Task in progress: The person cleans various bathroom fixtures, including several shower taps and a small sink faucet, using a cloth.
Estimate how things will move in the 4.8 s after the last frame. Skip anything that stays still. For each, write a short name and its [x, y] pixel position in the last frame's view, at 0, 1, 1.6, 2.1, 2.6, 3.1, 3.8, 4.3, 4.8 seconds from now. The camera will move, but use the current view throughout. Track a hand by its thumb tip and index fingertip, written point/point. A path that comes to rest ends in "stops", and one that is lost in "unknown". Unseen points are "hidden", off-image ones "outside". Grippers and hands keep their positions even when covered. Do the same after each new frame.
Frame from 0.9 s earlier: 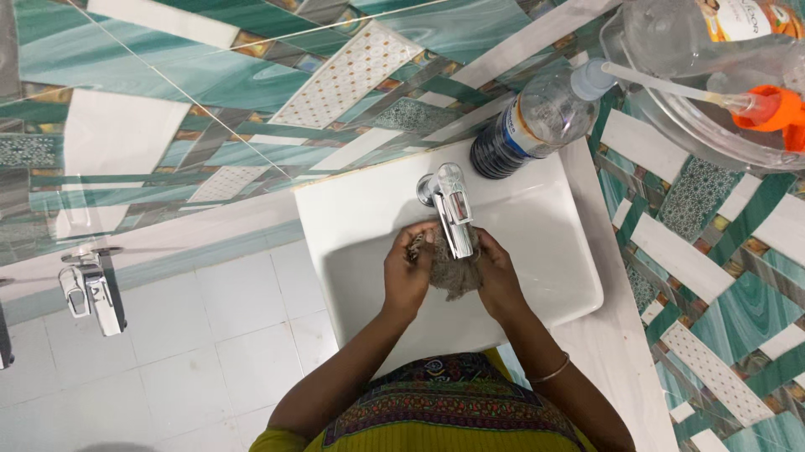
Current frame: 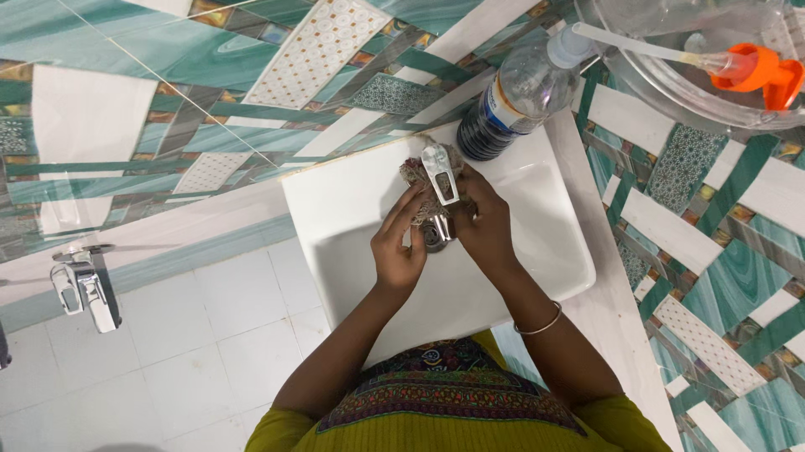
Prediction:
grey-brown cloth: [425, 186] [452, 246] [428, 162] [415, 146] [439, 226] [424, 164] [456, 245] [406, 181] [413, 166]
left hand: [416, 221]/[424, 191] [418, 262]/[433, 237] [410, 210]/[419, 173] [396, 172]/[398, 143] [425, 267]/[422, 239] [401, 161]/[396, 148] [427, 256]/[427, 242] [389, 190]/[380, 170] [409, 163]/[405, 149]
right hand: [452, 201]/[448, 187] [475, 263]/[480, 251] [460, 203]/[442, 175] [447, 153]/[433, 136] [454, 257]/[445, 237] [454, 180]/[468, 140] [472, 258]/[468, 224] [463, 187]/[462, 159] [462, 182]/[450, 152]

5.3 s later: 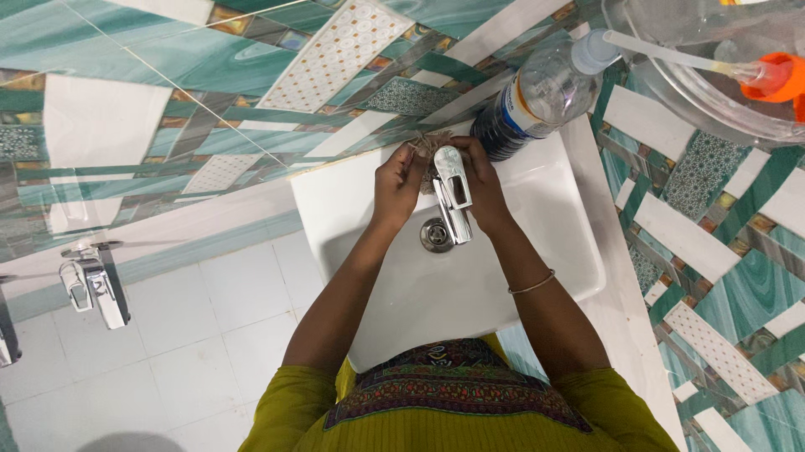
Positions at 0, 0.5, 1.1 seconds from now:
grey-brown cloth: [430, 153] [426, 185] [458, 293]
left hand: [424, 155]/[431, 153] [426, 194]/[424, 157] [437, 288]/[445, 280]
right hand: [457, 155]/[446, 143] [472, 212]/[463, 197] [480, 292]/[465, 268]

